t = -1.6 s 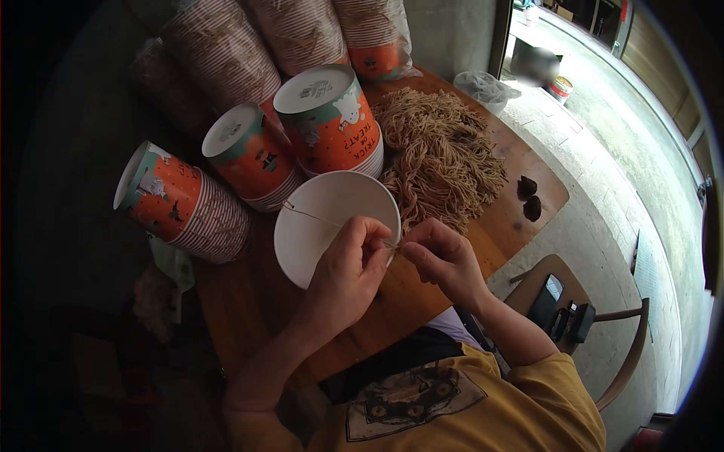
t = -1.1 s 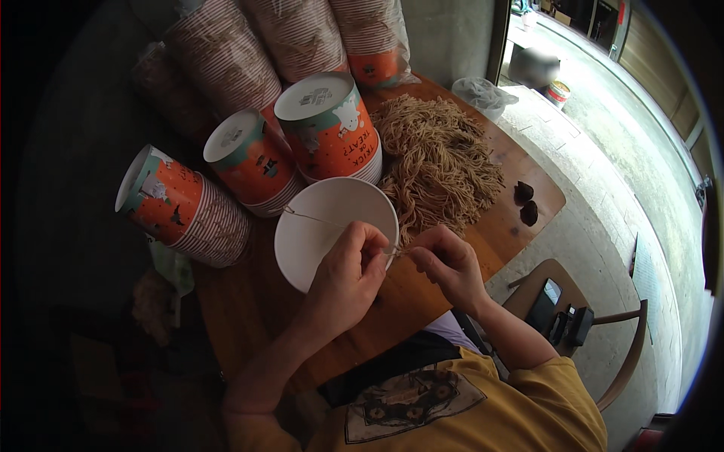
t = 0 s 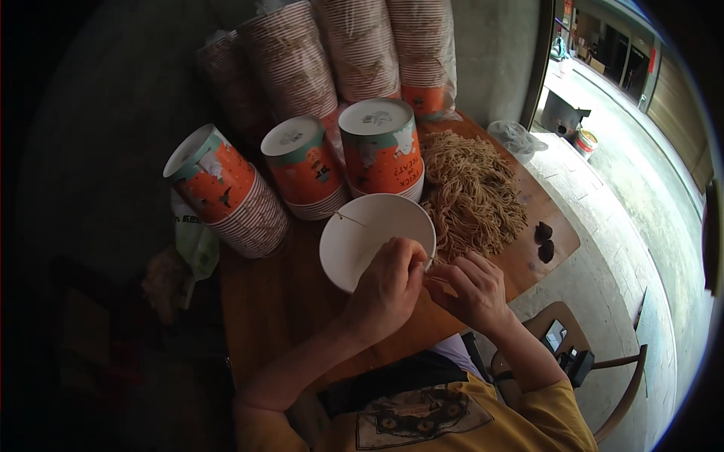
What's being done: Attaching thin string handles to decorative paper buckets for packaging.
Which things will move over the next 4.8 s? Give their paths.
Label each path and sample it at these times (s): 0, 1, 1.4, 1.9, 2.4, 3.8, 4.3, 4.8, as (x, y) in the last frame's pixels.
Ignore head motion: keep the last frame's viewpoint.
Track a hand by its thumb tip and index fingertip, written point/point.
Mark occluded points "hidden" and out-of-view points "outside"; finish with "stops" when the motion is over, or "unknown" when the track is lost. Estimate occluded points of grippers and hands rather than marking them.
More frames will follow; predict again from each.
orange Halloween paper bucket: (376, 238) (379, 242) (384, 291) (183, 133) (204, 168) (210, 170) stops
orange Halloween paper bucket: (380, 147) (380, 147) (380, 147) (380, 147) (380, 147) (359, 55) (390, 83) (282, 226)
thin twine string: (356, 221) (358, 225) (418, 226) hidden hidden hidden hidden hidden
left hand: (420, 269)/(417, 258) (416, 294)/(422, 273) (352, 250)/(355, 216) (110, 166)/(119, 118) (183, 168)/(161, 151) (306, 192)/(308, 161) (321, 115)/(335, 94) (215, 234)/(209, 209)
right hand: (436, 282)/(437, 271) (436, 296)/(426, 285) (450, 247)/(439, 217) (226, 67)/(235, 81) (299, 113)/(311, 86) (376, 43)/outside (470, 131)/(473, 84) (485, 177)/(484, 166)

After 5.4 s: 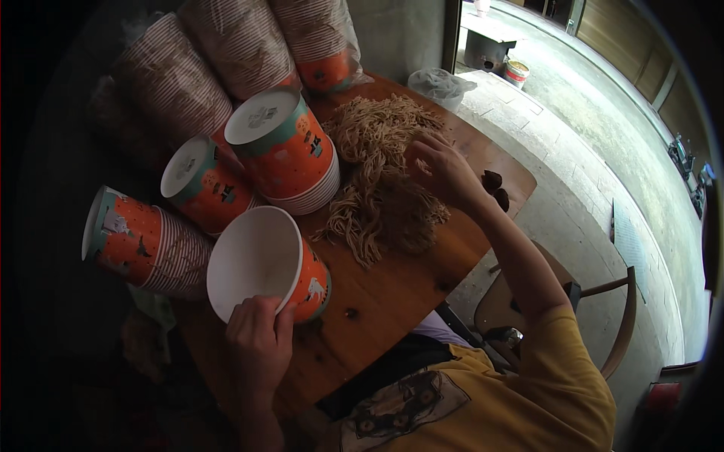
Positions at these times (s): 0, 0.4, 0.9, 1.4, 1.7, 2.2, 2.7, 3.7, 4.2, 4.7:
thin twine string: hidden hidden (446, 211) (377, 290) (366, 306) (368, 330) (347, 360) (341, 332) (343, 334) (385, 342)
left hand: (288, 306)/(277, 306) (299, 297)/(289, 299) (300, 296)/(289, 297) (370, 399)/(360, 373) (341, 398)/(320, 366) (302, 415)/(297, 394) (308, 346)/(291, 304) (320, 324)/(338, 337) (327, 331)/(332, 341) (291, 309)/(285, 285)
right hand: (413, 161)/(415, 157) (444, 173)/(441, 167) (452, 208)/(449, 211) (379, 436)/(379, 426) (352, 424)/(347, 419) (293, 428)/(285, 425) (330, 338)/(323, 344) (347, 334)/(350, 325) (346, 334)/(346, 328) (340, 306)/(346, 301)

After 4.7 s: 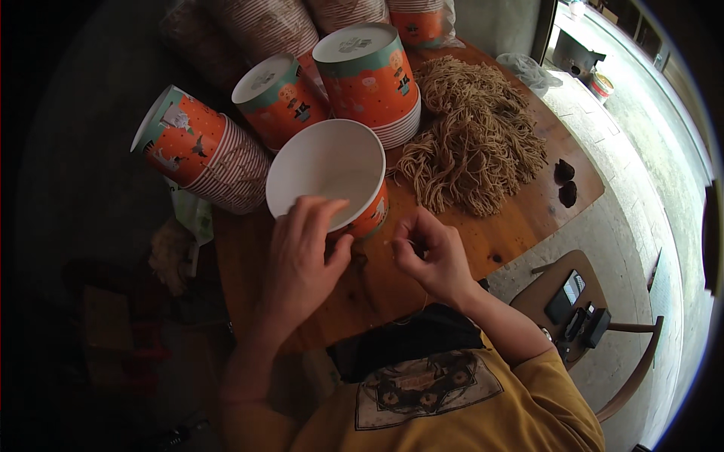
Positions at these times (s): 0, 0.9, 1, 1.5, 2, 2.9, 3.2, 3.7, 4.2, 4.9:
orange Halloween paper bucket: (328, 177) (327, 189) (329, 189) (335, 196) (339, 200) (342, 198) stops
thin twine string: (427, 296) (404, 299) (406, 300) (428, 290) (453, 254) (475, 224) (408, 183) (402, 207) (409, 192) (414, 192)
left hand: (342, 235)/(343, 207) (355, 231)/(362, 202) (361, 233)/(367, 206) (383, 211)/(380, 211) (368, 170)/(376, 174) (397, 173)/(403, 181) (396, 171)/(401, 178) (399, 184)/(407, 180) (396, 191)/(395, 181) (406, 203)/(402, 186)
right hand: (392, 245)/(400, 243) (369, 219)/(382, 210) (372, 219)/(385, 210) (397, 220)/(404, 211) (425, 222)/(420, 206) (412, 169)/(416, 153) (418, 190)/(428, 181) (402, 213)/(413, 205) (420, 198)/(413, 178) (425, 197)/(426, 190)

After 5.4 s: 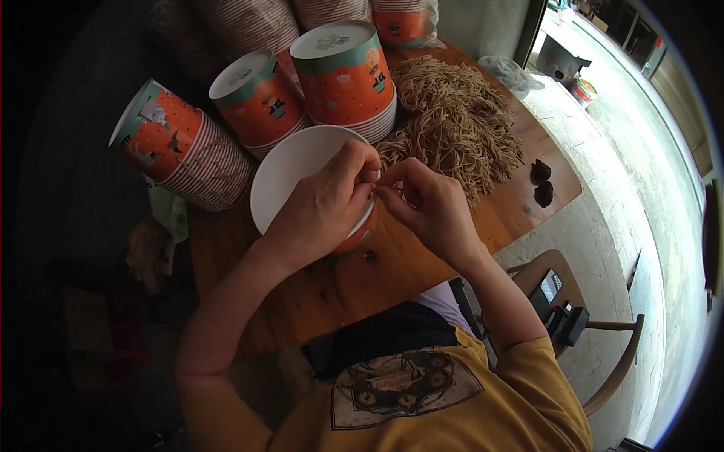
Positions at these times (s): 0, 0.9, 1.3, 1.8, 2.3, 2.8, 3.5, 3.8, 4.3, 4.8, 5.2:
orange Halloween paper bucket: (315, 189) (314, 186) (316, 188) (318, 190) (319, 191) (318, 189) (318, 188) (319, 189) (323, 186) (319, 177) (327, 177)
thin twine string: (377, 186) (375, 191) (377, 188) (390, 184) (377, 190) (382, 190) (390, 199) (383, 192) (390, 203) (368, 218) (451, 229)
left hand: (366, 188)/(368, 167) (363, 188)/(364, 181) (368, 192)/(365, 162) (370, 190)/(360, 153) (373, 185)/(362, 158) (371, 190)/(374, 164) (365, 179)/(368, 170) (370, 182)/(371, 170) (379, 220)/(364, 203) (333, 240)/(327, 232) (342, 244)/(355, 214)
right hand: (382, 198)/(392, 184) (380, 200)/(389, 190) (383, 190)/(389, 187) (388, 189)/(394, 179) (389, 195)/(388, 186) (386, 194)/(389, 187) (398, 202)/(398, 200) (388, 199)/(390, 192) (421, 190)/(413, 185) (390, 207)/(384, 194) (341, 260)/(339, 244)

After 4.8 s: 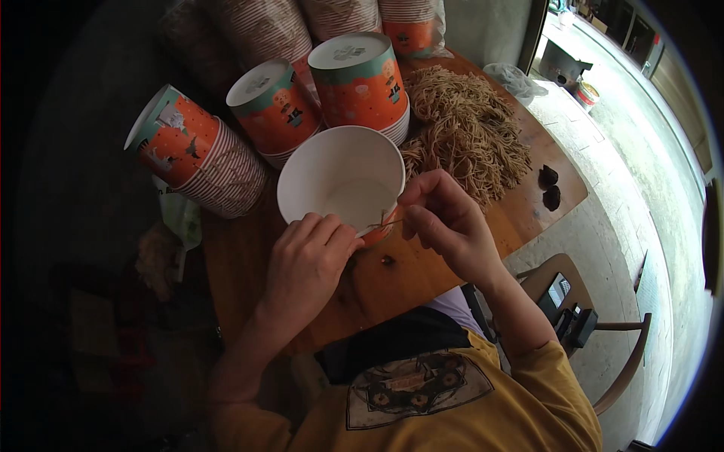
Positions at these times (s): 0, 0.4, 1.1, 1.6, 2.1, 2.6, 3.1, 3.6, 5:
orange Halloween paper bucket: (342, 184) (350, 184) (342, 193) (321, 206) (312, 212) (317, 207) (322, 204) (320, 213) (333, 198)
thin twine string: (391, 223) (469, 232) (475, 254) (374, 231) (367, 206) (376, 191) (352, 201) (334, 176) (337, 164)
left hand: (355, 245)/(350, 237) (364, 249)/(378, 219) (330, 263)/(337, 244) (270, 261)/(283, 258) (244, 236)/(254, 226) (325, 272)/(326, 257) (343, 249)/(345, 221) (291, 233)/(303, 209) (336, 234)/(334, 214)
right hand: (413, 212)/(407, 200) (367, 262)/(366, 247) (343, 264)/(329, 254) (519, 189)/(501, 186) (512, 186)/(497, 180) (468, 163)/(457, 155) (406, 220)/(404, 209) (376, 222)/(378, 215) (384, 225)/(366, 199)

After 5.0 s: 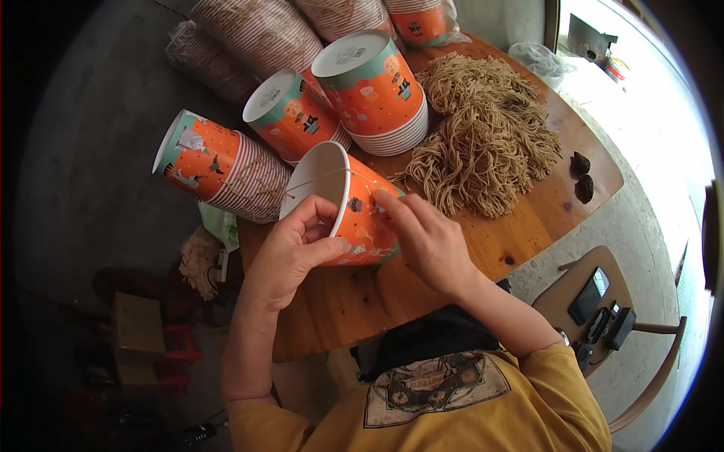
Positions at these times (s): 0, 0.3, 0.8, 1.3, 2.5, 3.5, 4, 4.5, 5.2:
thin twine string: (347, 171) (350, 170) (382, 165) (368, 169) (365, 177) (377, 179) (387, 176) (386, 190) (384, 183)
left hand: (348, 241)/(346, 221) (353, 240)/(351, 219) (382, 231)/(389, 208) (376, 236)/(371, 201) (369, 247)/(374, 220) (385, 220)/(384, 219) (375, 202)/(375, 203) (396, 213)/(398, 207) (392, 199)/(392, 197)
right hand: (400, 228)/(377, 204) (391, 226)/(390, 212) (407, 224)/(413, 218) (394, 223)/(403, 218) (382, 228)/(394, 225) (397, 228)/(405, 226) (412, 218)/(412, 205) (396, 204)/(397, 208) (430, 210)/(421, 197)

